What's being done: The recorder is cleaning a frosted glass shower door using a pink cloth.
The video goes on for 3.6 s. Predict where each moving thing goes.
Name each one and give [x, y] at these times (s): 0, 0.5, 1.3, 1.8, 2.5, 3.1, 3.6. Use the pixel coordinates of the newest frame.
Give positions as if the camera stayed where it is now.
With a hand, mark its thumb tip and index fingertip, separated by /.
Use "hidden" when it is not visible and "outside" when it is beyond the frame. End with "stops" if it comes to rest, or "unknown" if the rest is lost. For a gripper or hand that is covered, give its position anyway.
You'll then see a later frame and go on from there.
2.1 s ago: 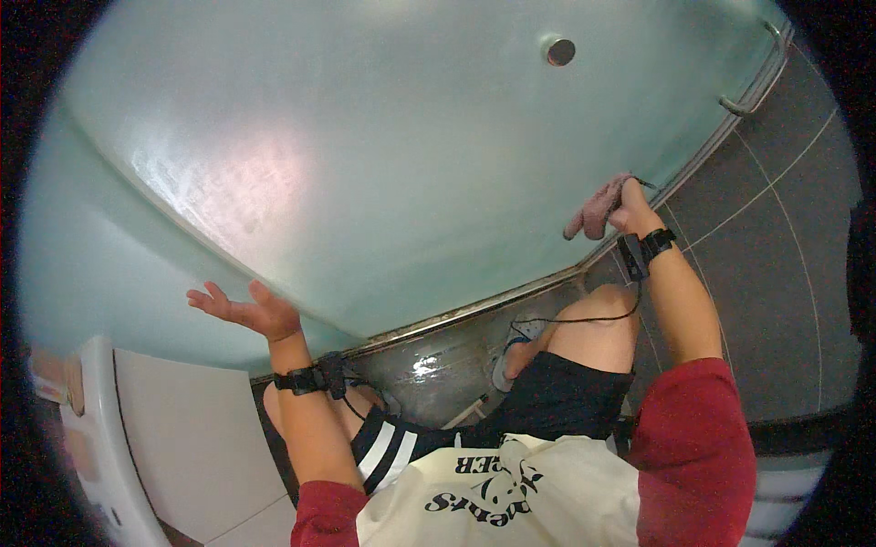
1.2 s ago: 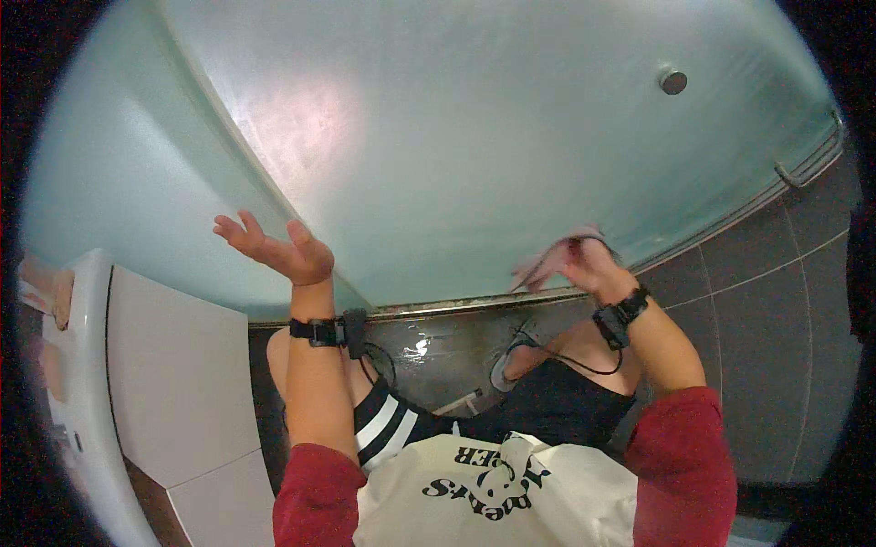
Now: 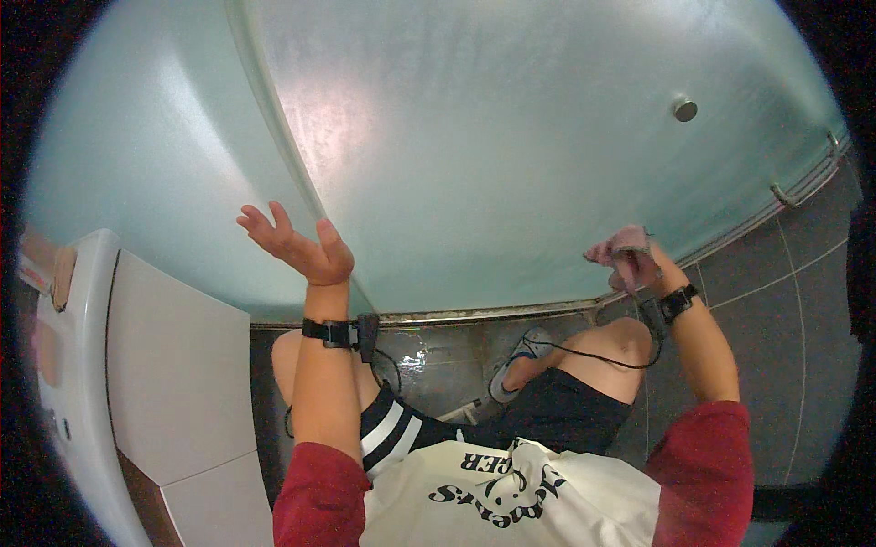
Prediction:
pink cleaning cloth: [626, 257] [370, 278] [651, 273] [399, 288] [629, 272] [397, 267] [616, 265]
left hand: [320, 221]/[272, 200] [319, 221]/[269, 199] [319, 220]/[266, 200] [317, 221]/[262, 200] [310, 221]/[254, 203] [293, 220]/[242, 206] [288, 237]/[223, 229]
right hand: [613, 256]/[606, 259] [367, 296]/[385, 296] [643, 264]/[648, 267] [408, 291]/[417, 291] [627, 245]/[626, 255] [398, 247]/[395, 257] [608, 238]/[600, 240]

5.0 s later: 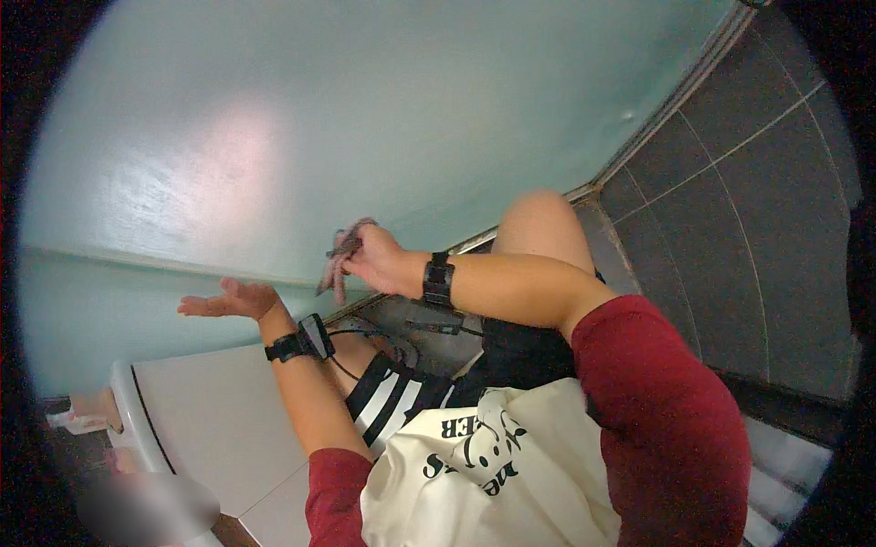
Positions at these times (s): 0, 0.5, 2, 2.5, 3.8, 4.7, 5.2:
pink cleaning cloth: [344, 254] [361, 257] [369, 263] [525, 192] [549, 176] [532, 184] [415, 226]
right hand: [352, 234]/[346, 233] [359, 234]/[358, 244] [366, 245]/[363, 257] [527, 177]/[527, 182] [559, 158]/[552, 159] [537, 163]/[535, 167] [417, 206]/[412, 210]

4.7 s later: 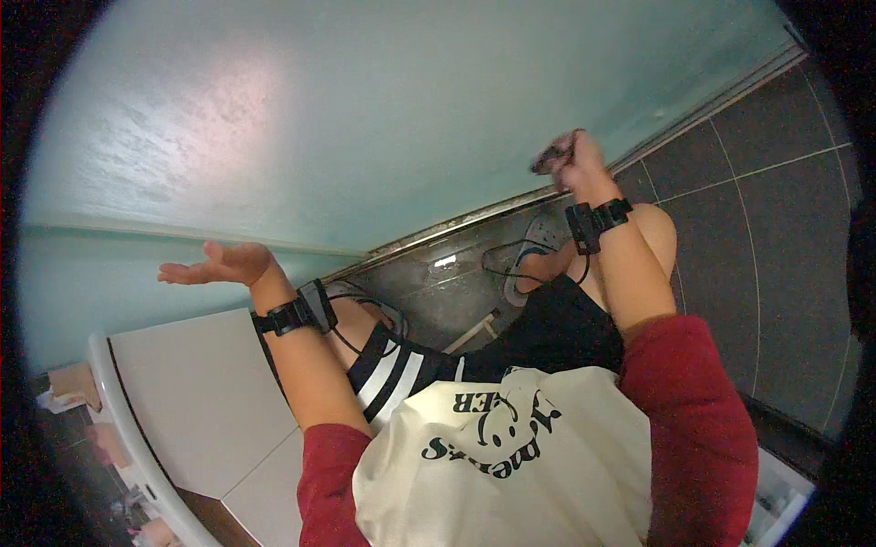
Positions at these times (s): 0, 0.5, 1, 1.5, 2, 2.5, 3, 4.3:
pink cleaning cloth: [556, 157] [431, 185] [584, 136] [407, 208] [369, 212] [552, 167] [346, 237] [355, 210]
left hand: [207, 240]/[165, 265] [209, 230]/[168, 254] [210, 237]/[167, 265] [203, 239]/[163, 272] [212, 229]/[166, 248] [213, 236]/[169, 256] [212, 238]/[173, 258] [231, 217]/[179, 234]
right hand: [563, 136]/[562, 140] [436, 164]/[429, 167] [580, 127]/[571, 136] [440, 166]/[429, 168] [381, 183]/[371, 192] [570, 137]/[562, 143] [351, 212]/[337, 220] [389, 158]/[376, 161]

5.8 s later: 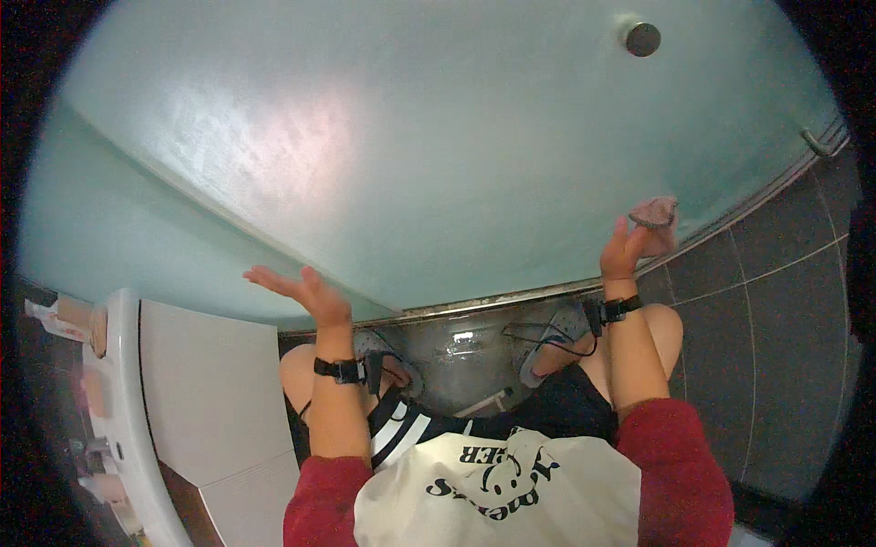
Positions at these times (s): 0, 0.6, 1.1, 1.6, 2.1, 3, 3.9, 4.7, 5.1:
pink cleaning cloth: [654, 224] [479, 249] [670, 226] [497, 241] [669, 217] [669, 193] [597, 260] [405, 291] [366, 294]
left hand: [303, 267]/[253, 271] [281, 274]/[241, 278] [299, 271]/[251, 273] [279, 268]/[237, 279] unknown
right hand: [613, 220]/[641, 202] [439, 275]/[441, 238] [646, 212]/[658, 206] [451, 259]/[479, 222] [631, 211]/[644, 197] [626, 205]/[644, 181] [619, 242]/[612, 243] [420, 283]/[409, 290] [366, 286]/[359, 295]

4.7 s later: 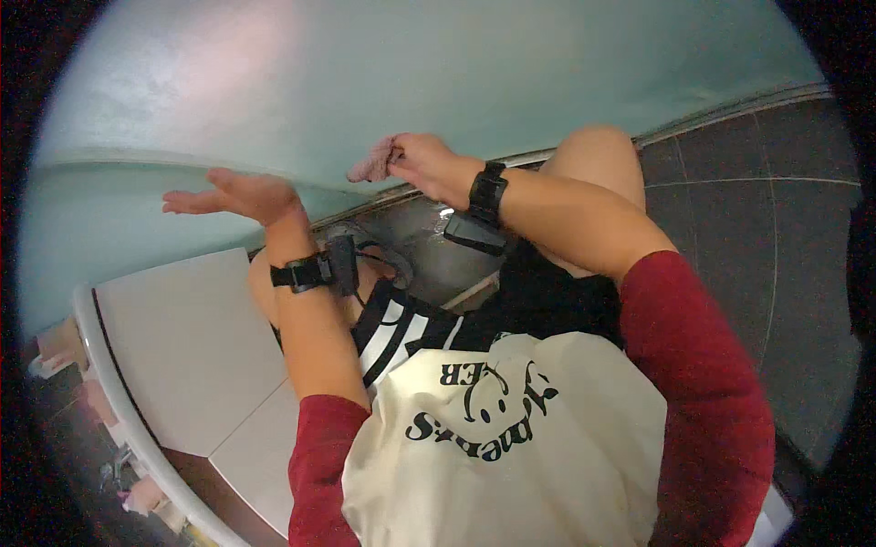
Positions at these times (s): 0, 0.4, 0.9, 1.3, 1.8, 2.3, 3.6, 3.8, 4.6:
pink cleaning cloth: [375, 160] [329, 175] [315, 112] [576, 70] [550, 113] [245, 137] [324, 179] [284, 143] [472, 153]
left hand: [211, 166]/[169, 200] [219, 159]/[173, 192] [214, 167]/[171, 191] [218, 166]/[172, 194] [210, 165]/[172, 200] [184, 157]/[254, 79] [227, 174]/[184, 173] [226, 174]/[187, 163] [230, 171]/[179, 181]
right hand: [392, 148]/[379, 158] [328, 165]/[319, 177] [326, 79]/[298, 92] [596, 28]/[555, 50] [582, 81]/[551, 89] [273, 98]/[255, 129] [318, 164]/[320, 177] [294, 127]/[291, 145] [458, 129]/[453, 138]

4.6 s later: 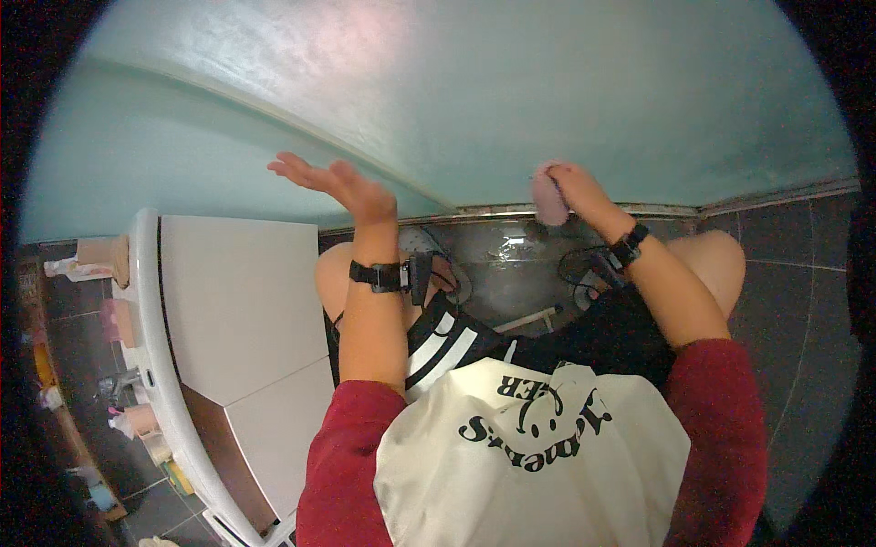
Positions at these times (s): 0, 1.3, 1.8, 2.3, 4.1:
pink cleaning cloth: [549, 194] [442, 64] [738, 147] [798, 193] hidden
left hand: [335, 166]/[280, 159] [340, 159]/[300, 131] [366, 130]/[278, 162] [395, 119]/[309, 152] [355, 147]/[296, 151]
right hand: [542, 170]/[535, 176] [526, 30]/[488, 22] [769, 142]/[754, 109] [806, 184]/[803, 183] unknown

